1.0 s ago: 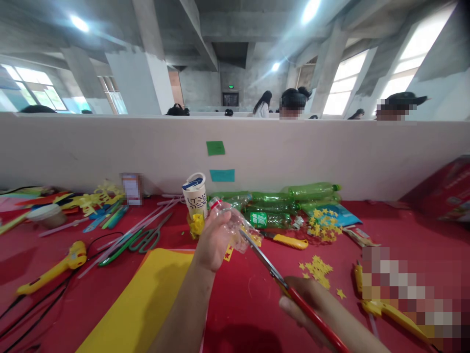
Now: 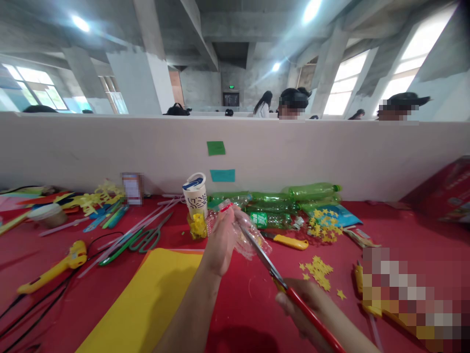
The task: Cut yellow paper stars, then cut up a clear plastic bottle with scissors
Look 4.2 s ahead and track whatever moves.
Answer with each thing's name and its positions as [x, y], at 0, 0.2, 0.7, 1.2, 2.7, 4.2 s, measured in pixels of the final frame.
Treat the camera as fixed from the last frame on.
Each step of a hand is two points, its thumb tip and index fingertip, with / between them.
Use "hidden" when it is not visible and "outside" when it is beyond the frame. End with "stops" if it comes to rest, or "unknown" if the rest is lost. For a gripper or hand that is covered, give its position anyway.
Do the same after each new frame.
clear plastic bottle top with red neck ring: [241, 229] [242, 229] [247, 232] [253, 235] [228, 218] [234, 221]
right hand: [268, 294]/[292, 311] [267, 296]/[291, 313] [270, 287]/[291, 309] [274, 288]/[292, 307] [275, 305]/[300, 314] [283, 290]/[290, 314]

